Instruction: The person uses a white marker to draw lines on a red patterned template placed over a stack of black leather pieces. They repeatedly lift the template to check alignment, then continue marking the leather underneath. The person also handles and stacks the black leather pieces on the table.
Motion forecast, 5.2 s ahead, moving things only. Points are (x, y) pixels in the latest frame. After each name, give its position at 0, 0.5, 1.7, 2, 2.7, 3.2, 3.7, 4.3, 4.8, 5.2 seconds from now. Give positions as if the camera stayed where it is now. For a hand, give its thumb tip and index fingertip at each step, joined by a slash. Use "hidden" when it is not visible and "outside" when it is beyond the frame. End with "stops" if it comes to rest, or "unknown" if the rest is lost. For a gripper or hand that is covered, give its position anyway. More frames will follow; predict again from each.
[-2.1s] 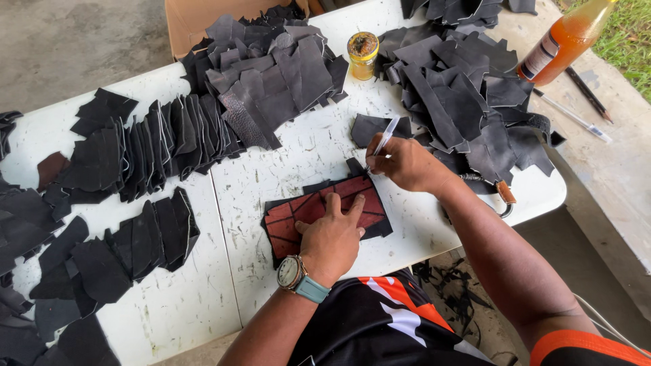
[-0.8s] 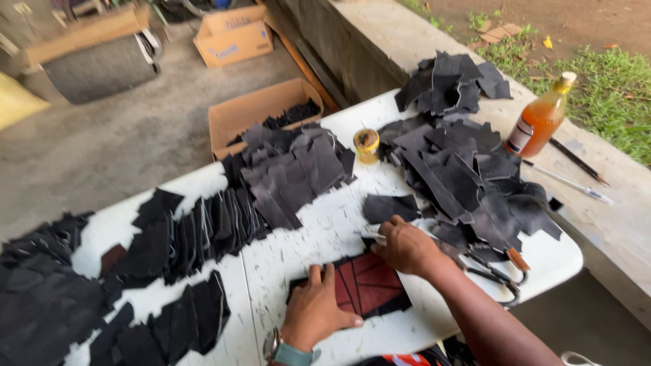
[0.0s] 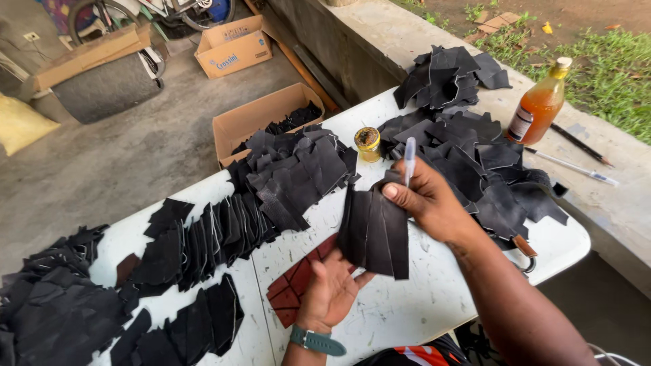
red patterned template: (303, 283) (303, 283) (314, 247) (318, 241) stops
white marker pen: (409, 165) (410, 209) (352, 233) (363, 239) (363, 239) (363, 239) (339, 247) (364, 239) stops
black leather patchwork panel: (374, 232) (336, 246) (281, 180) stops
black leather patchwork panel: (209, 320) (209, 320) (209, 320) (190, 316) (227, 308) (278, 280) (323, 303) (327, 298) (323, 299) (319, 300)
left hand: (322, 260)/(353, 234) (320, 259)/(324, 249) (308, 291)/(289, 265) (218, 328)/(200, 317) (221, 320)/(214, 311) (254, 297)/(239, 272) (282, 297)/(275, 277) (276, 315)/(268, 285) (277, 314)/(265, 287) (285, 312)/(256, 287)
right hand: (388, 190)/(392, 187) (380, 245)/(381, 215) (348, 247)/(337, 235) (289, 293)/(289, 270) (249, 303)/(247, 287) (291, 289)/(280, 268) (348, 262)/(337, 244) (384, 244)/(377, 226) (368, 327)/(351, 306) (363, 332)/(349, 322)

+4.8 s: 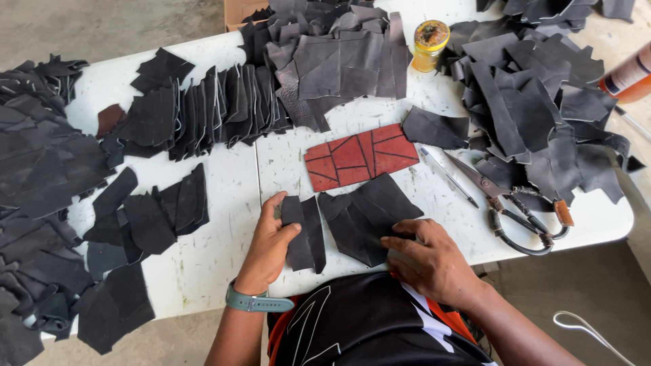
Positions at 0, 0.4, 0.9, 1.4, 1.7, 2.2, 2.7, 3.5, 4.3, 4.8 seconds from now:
red patterned template: (361, 158) (361, 158) (361, 158) (362, 159) (357, 158) (357, 158) (357, 158) (352, 151) (341, 217) (339, 218)
black leather patchwork panel: (351, 224) (348, 225) (345, 226) (350, 223) (340, 224) (343, 215) (343, 213) (340, 220) (347, 226) (343, 230)
left hand: (297, 224)/(287, 192) (306, 225)/(280, 191) (306, 229)/(296, 204) (290, 232)/(282, 218) (315, 258)/(321, 247) (319, 261)/(319, 238) (341, 265)/(330, 240) (328, 281)/(322, 250) (297, 227)/(292, 208) (299, 222)/(296, 200)
right hand: (395, 265)/(384, 241) (387, 268)/(377, 256) (399, 208)/(388, 188) (378, 165)/(367, 117) (380, 264)/(351, 241) (364, 265)/(359, 250) (353, 253)/(354, 245) (386, 147)/(395, 118) (366, 187)/(365, 175) (369, 172)/(361, 151)

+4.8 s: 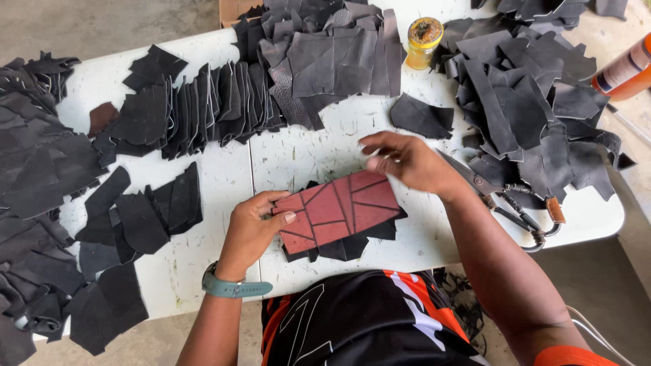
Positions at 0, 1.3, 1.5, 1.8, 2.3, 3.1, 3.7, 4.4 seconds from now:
red patterned template: (336, 210) (336, 212) (336, 213) (340, 216) (342, 216) (342, 221) (344, 220) (350, 219)
left hand: (295, 214)/(293, 192) (307, 223)/(298, 198) (307, 223)/(285, 184) (270, 196)/(254, 175) (299, 224)/(278, 201) (293, 227)/(284, 204) (296, 224)/(298, 202) (304, 219)/(305, 198)
right hand: (366, 164)/(357, 143) (393, 192)/(388, 172) (388, 204)/(381, 185) (391, 208)/(383, 188) (393, 208)/(388, 172) (381, 214)/(377, 184) (389, 209)/(375, 188) (392, 202)/(376, 183)

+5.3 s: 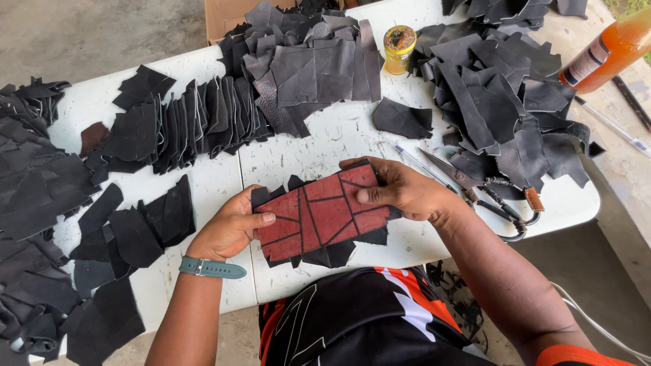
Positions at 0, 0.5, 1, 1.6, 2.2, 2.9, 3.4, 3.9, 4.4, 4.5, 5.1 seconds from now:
red patterned template: (321, 213) (324, 212) (346, 179) (427, 133) (344, 148) (320, 206) (321, 205) (320, 206) (319, 201) stops
black leather patchwork panel: (323, 222) (326, 218) (319, 218) (293, 209) (325, 210) (322, 203) (323, 204) (322, 204) (319, 196) stops
left hand: (272, 216)/(275, 199) (276, 216)/(275, 195) (279, 223)/(277, 194) (284, 193)/(273, 169) (271, 180)/(275, 170) (271, 226)/(263, 198) (264, 228)/(259, 201) (272, 224)/(259, 200) (266, 209)/(257, 188) stops
right hand: (359, 198)/(342, 170) (363, 204)/(346, 180) (390, 156)/(391, 155) (495, 113)/(485, 105) (402, 134)/(398, 120) (356, 188)/(359, 165) (366, 185)/(365, 158) (353, 201)/(352, 161) (358, 185)/(351, 165) stops

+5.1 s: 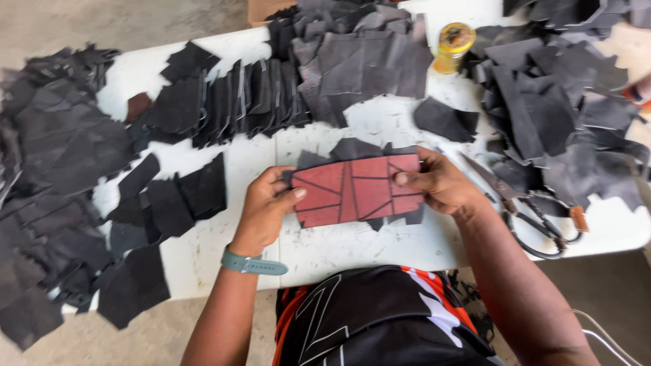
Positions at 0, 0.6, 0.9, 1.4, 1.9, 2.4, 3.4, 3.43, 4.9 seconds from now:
right hand: (399, 180)/(393, 157) (398, 178)/(395, 160) (397, 178)/(390, 159) (403, 182)/(397, 166) (403, 181)/(398, 166) (399, 186)/(393, 166) (389, 199)/(397, 148) (391, 195)/(398, 145) (403, 177)/(398, 152)

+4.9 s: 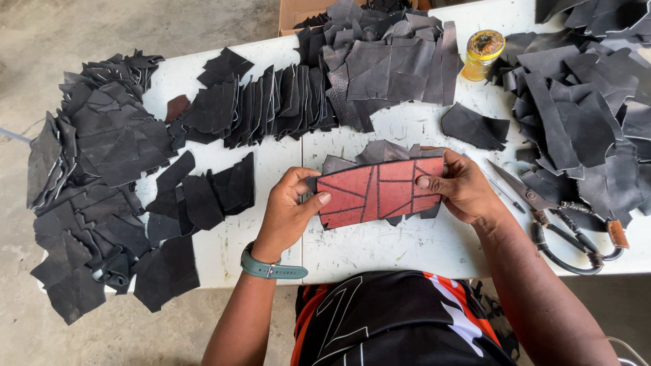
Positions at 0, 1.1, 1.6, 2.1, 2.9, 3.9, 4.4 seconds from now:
red patterned template: (380, 191) (378, 195) (376, 189) (375, 190) (361, 192) (487, 158) (487, 158)
black leather patchwork panel: (379, 184) (377, 191) (375, 182) (373, 182) (360, 187) (338, 151) (365, 147)
left hand: (328, 194)/(323, 176) (318, 190)/(316, 173) (318, 187)/(311, 168) (317, 187)/(310, 169) (315, 191)/(307, 171) (298, 154)/(304, 139) (292, 189)/(345, 148)
right hand: (422, 181)/(417, 156) (416, 183)/(411, 167) (416, 185)/(416, 172) (415, 184)/(414, 168) (397, 203)/(404, 176) (454, 192)/(470, 136) (403, 167)/(403, 152)

